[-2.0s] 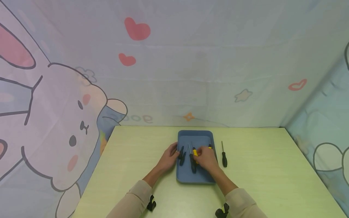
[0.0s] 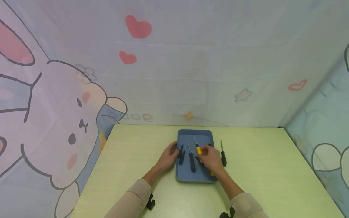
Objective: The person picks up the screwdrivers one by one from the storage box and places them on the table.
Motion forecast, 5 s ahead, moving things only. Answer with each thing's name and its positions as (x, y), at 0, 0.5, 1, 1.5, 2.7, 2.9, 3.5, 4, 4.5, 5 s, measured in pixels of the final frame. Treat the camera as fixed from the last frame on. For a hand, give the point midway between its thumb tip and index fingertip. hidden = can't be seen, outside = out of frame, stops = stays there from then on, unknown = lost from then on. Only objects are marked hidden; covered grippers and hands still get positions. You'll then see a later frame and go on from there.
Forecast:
yellow-handled screwdriver: (198, 150) (200, 149) (203, 149) (204, 147) (211, 147) (212, 147) (216, 146) (218, 147) (222, 148) (225, 148)
right hand: (197, 150) (199, 150) (200, 149) (203, 148) (208, 147) (210, 146) (213, 146) (215, 147) (219, 148) (221, 149)

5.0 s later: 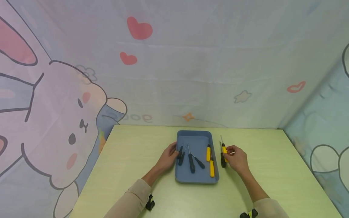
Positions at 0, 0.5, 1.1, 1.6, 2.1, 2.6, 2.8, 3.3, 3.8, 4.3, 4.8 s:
yellow-handled screwdriver: (224, 149) (225, 150) (227, 153) stops
right hand: (221, 150) (222, 150) (224, 153) (225, 154) (225, 155) (225, 155) (225, 155) (225, 155) (226, 155) (226, 152) (222, 147)

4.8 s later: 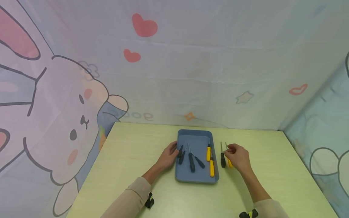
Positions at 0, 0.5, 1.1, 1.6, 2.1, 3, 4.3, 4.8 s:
right hand: (222, 147) (216, 146) (212, 147) (206, 149) (201, 151) (197, 155) (197, 160) (197, 161)

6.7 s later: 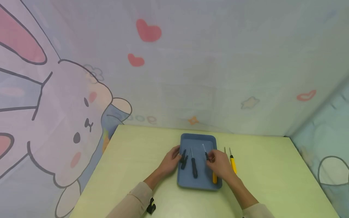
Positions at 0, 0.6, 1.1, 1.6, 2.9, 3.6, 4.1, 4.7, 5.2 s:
small black screwdriver: (207, 156) (213, 153) (218, 153) (224, 152) (232, 156) (235, 157) (237, 158) (238, 160) (239, 161)
right hand: (205, 156) (210, 155) (215, 154) (219, 153) (227, 156) (231, 157) (232, 158) (233, 160) (234, 161)

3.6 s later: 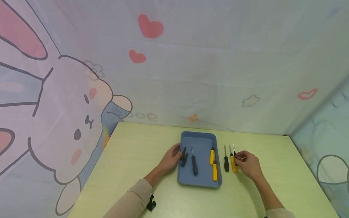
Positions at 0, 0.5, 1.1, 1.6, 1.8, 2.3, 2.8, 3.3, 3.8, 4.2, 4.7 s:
right hand: (231, 155) (232, 156) (233, 158) (234, 159) (234, 159) (233, 159) (234, 159) (234, 155) (229, 150) (221, 148) (213, 148)

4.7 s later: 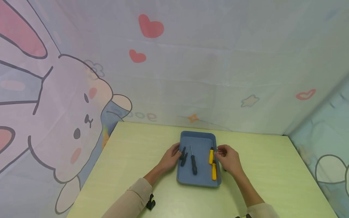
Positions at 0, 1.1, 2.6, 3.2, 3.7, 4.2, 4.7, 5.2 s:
large dark-handled screwdriver: (193, 159) (193, 159) (193, 159) (193, 159) (193, 159) (194, 158) (196, 156) (199, 155)
right hand: (213, 148) (203, 151) (191, 156) (191, 158) (192, 157) (193, 157) (195, 155) (197, 155)

